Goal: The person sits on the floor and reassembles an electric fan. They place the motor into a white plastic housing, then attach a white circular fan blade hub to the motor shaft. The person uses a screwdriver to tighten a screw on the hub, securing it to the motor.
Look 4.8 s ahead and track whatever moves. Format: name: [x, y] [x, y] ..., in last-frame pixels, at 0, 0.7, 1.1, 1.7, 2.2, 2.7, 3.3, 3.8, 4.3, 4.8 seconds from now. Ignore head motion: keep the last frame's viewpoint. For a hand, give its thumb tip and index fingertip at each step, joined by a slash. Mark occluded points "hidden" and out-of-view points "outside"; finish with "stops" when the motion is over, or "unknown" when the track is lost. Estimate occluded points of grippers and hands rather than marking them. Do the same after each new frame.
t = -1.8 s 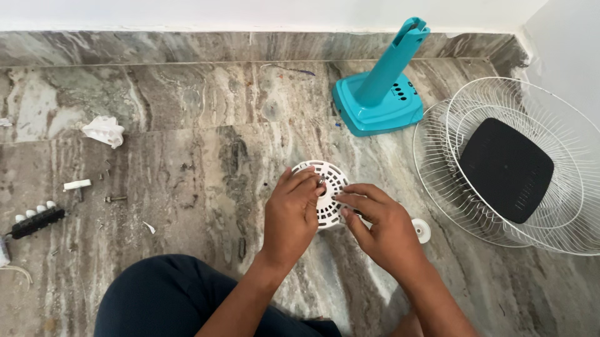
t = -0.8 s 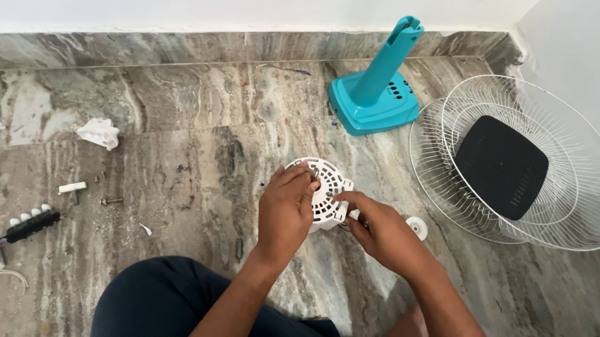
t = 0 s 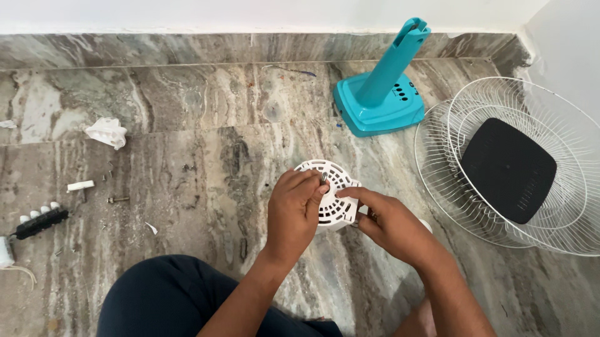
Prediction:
fan motor with white slotted housing: [326, 195] [327, 194] [323, 193] [303, 193] stops
left hand: [325, 186]/[321, 186] [328, 184]/[324, 183] [319, 178]/[319, 182] [304, 177]/[301, 179] [304, 178]/[302, 179] stops
right hand: [355, 222]/[340, 194] [360, 211]/[350, 187] [353, 213]/[344, 189] [330, 227]/[320, 197] [331, 231]/[311, 200] [328, 234]/[314, 202] [328, 235]/[311, 203] [329, 235]/[311, 204] [329, 238]/[313, 203] [330, 241]/[324, 185]

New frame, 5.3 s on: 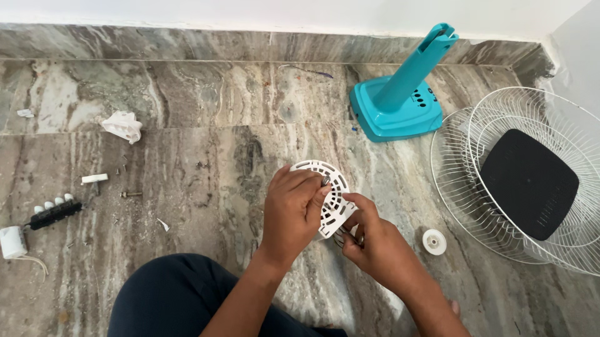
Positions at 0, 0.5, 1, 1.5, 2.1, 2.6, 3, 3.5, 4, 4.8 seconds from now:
yellow-handled screwdriver: hidden hidden hidden hidden hidden hidden hidden hidden [396, 220] [362, 200]
right hand: [347, 244]/[346, 192] [350, 241]/[353, 193] [348, 243]/[346, 191] [350, 241]/[335, 195] [348, 238]/[332, 204] [347, 243]/[328, 203] [351, 236]/[335, 205] [349, 238]/[332, 205] [382, 227]/[379, 175] [365, 198]/[361, 187]

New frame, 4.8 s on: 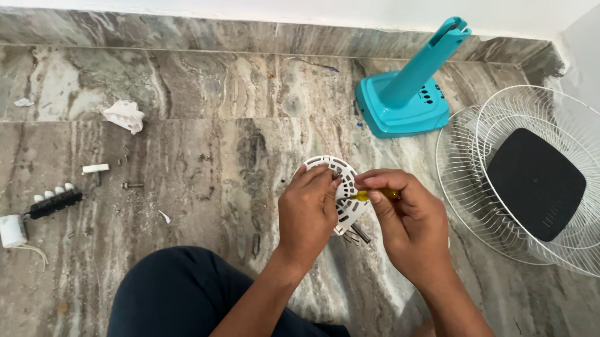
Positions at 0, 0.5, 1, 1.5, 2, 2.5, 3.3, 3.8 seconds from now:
yellow-handled screwdriver: [369, 196] [368, 198] [368, 199] [361, 199] [360, 196] [354, 198] [358, 192] [363, 197]
right hand: [373, 193]/[369, 183] [371, 198]/[364, 183] [370, 200]/[364, 187] [363, 207]/[352, 178] [353, 203]/[358, 160] [357, 206]/[354, 170] [369, 198]/[369, 171] [361, 196]/[376, 177]

